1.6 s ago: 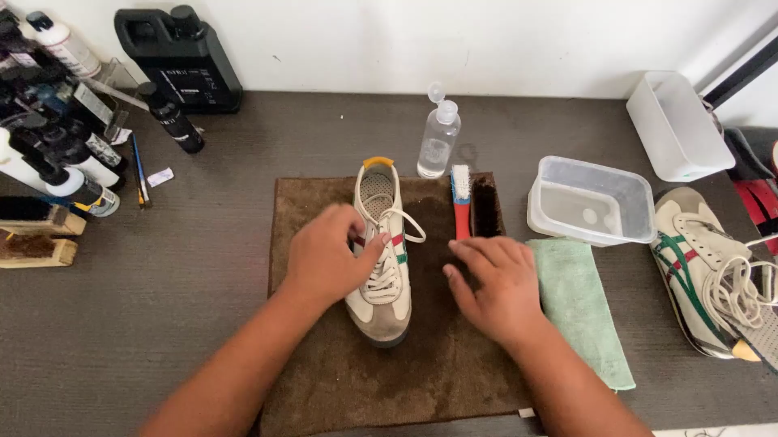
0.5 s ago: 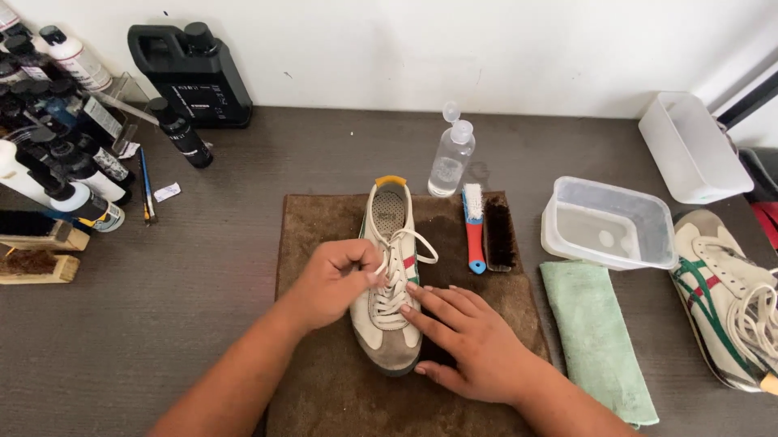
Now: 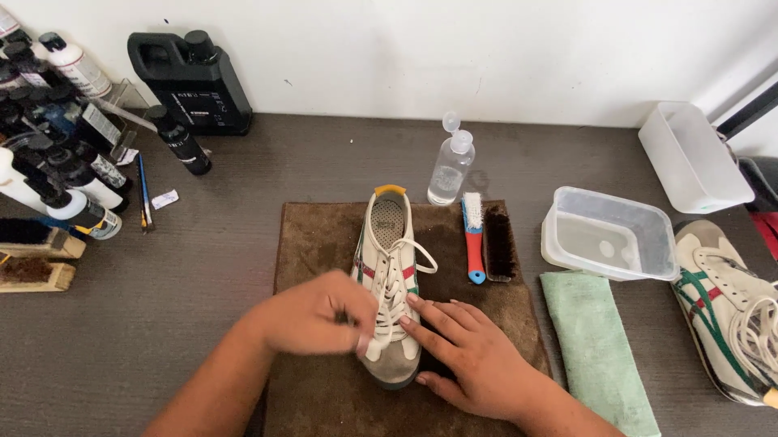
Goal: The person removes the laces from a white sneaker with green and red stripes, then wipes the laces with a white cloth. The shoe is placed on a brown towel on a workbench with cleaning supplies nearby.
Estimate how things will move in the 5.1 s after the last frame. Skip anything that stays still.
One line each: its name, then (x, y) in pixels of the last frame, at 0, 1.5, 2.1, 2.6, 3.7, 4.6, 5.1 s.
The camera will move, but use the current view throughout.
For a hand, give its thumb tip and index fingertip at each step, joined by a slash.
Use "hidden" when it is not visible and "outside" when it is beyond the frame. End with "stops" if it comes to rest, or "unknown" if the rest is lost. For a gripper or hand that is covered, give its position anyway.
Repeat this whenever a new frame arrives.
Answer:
left hand: (367, 345)/(364, 355) (396, 265)/(389, 266) (393, 264)/(387, 271) (421, 289)/(384, 275) (398, 277)/(391, 285) (424, 280)/(390, 279) (417, 316)/(408, 329)

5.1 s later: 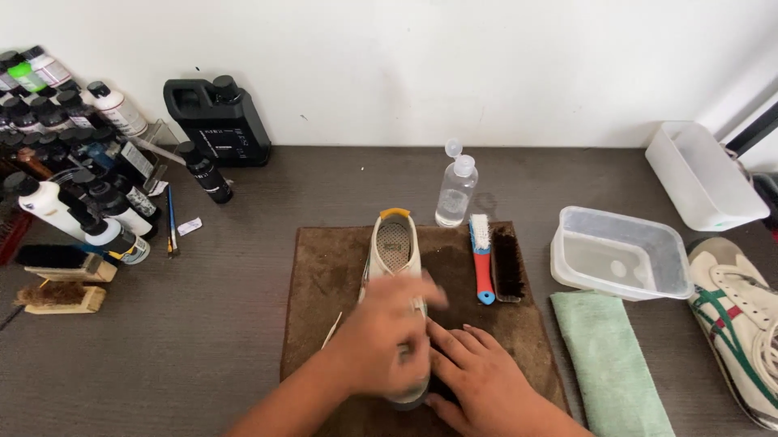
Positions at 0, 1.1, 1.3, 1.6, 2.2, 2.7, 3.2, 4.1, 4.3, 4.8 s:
white shoelace: hidden (401, 339) (408, 346) (399, 333) (433, 372) (405, 350) (429, 396) (413, 359) (408, 355) (408, 355)
left hand: (421, 332)/(413, 345) (428, 308)/(395, 300) (410, 303)/(407, 305) (427, 320)/(396, 310) (429, 355)/(426, 359) (409, 294)/(393, 311) (439, 407)/(437, 407) (409, 307)/(398, 314) (408, 319)/(395, 326) (409, 306)/(399, 315)
right hand: (427, 398)/(417, 346) (435, 389)/(418, 334) (434, 388)/(416, 333) (432, 389)/(418, 335) (437, 394)/(424, 339) (433, 388)/(416, 334) (435, 391)/(426, 348) (434, 389)/(418, 329) stops

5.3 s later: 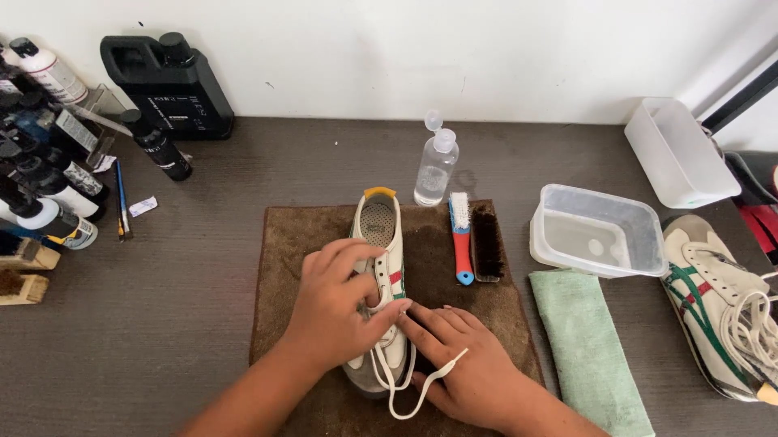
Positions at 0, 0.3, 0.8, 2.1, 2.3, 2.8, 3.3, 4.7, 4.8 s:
white shoelace: (385, 345) (384, 345) (377, 333) (371, 323) (372, 322) (372, 323) (373, 322) (376, 321) (379, 320)
left hand: (407, 303)/(365, 309) (387, 291)/(375, 301) (373, 281)/(369, 289) (362, 281)/(366, 278) (366, 290)/(371, 277) (371, 285)/(371, 279) (369, 292)/(371, 278) (366, 283)/(372, 267) (366, 296)/(381, 273)

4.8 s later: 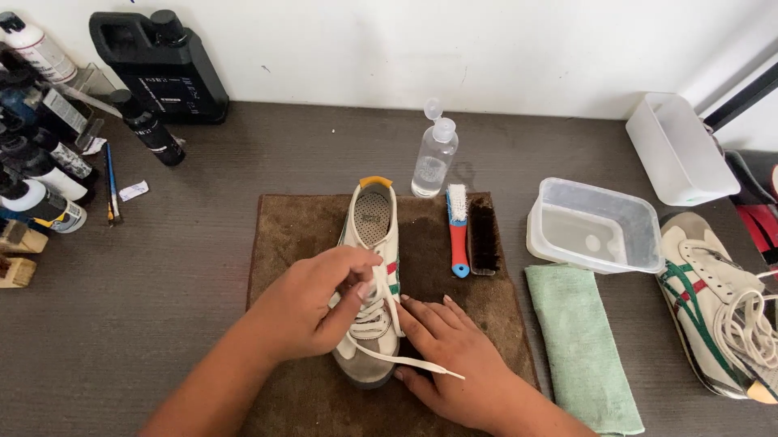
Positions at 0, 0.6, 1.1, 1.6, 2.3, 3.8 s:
white shoelace: (373, 312) (369, 313) (366, 315) (366, 320) (357, 307) (365, 311)
left hand: (360, 287)/(376, 264) (355, 295)/(350, 310) (362, 275)/(346, 292) (361, 328)/(314, 329) (334, 254)/(326, 267) (374, 278)/(362, 294)

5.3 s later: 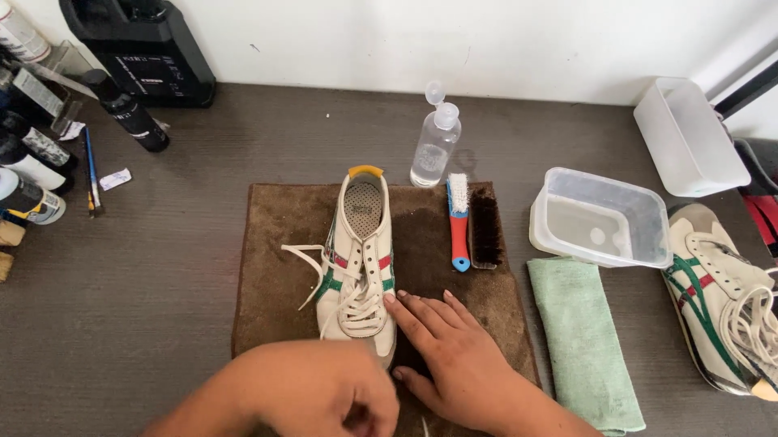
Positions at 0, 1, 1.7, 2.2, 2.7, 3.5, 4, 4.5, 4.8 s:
white shoelace: (357, 306) (369, 318) (366, 325) (356, 310) stops
left hand: (348, 431)/outside (361, 323)/(353, 327) (374, 300)/(362, 311) (345, 287)/(354, 269) (347, 296)/(353, 283) (348, 286)/(337, 287) (338, 299)/(344, 276) (337, 293)/(329, 296) (331, 274)/(331, 280)

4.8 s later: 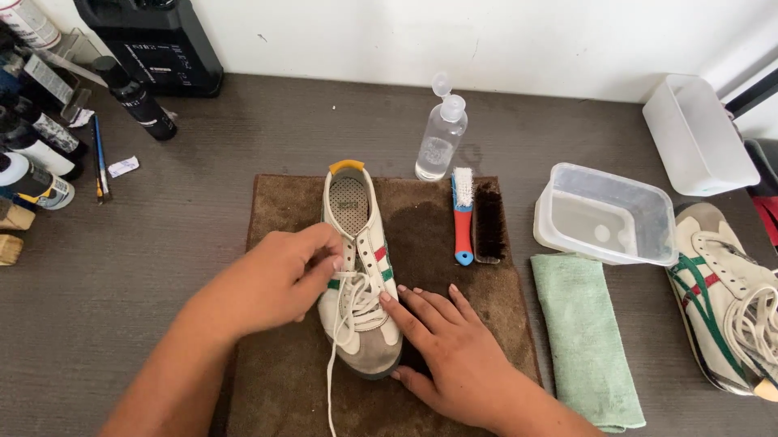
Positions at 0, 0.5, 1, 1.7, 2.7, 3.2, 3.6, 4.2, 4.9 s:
left hand: (335, 264)/(334, 270) (337, 299)/(326, 310) outside/(310, 436) (331, 285)/(322, 295) (337, 250)/(332, 226) (353, 276)/(345, 276) (338, 281)/(331, 285) (345, 269)/(333, 273) (336, 347)/(317, 350)
right hand: (393, 373)/(383, 298) (395, 373)/(383, 298) (397, 372)/(387, 300) (395, 373)/(387, 302) (403, 354)/(380, 313) (398, 358)/(377, 314) stops

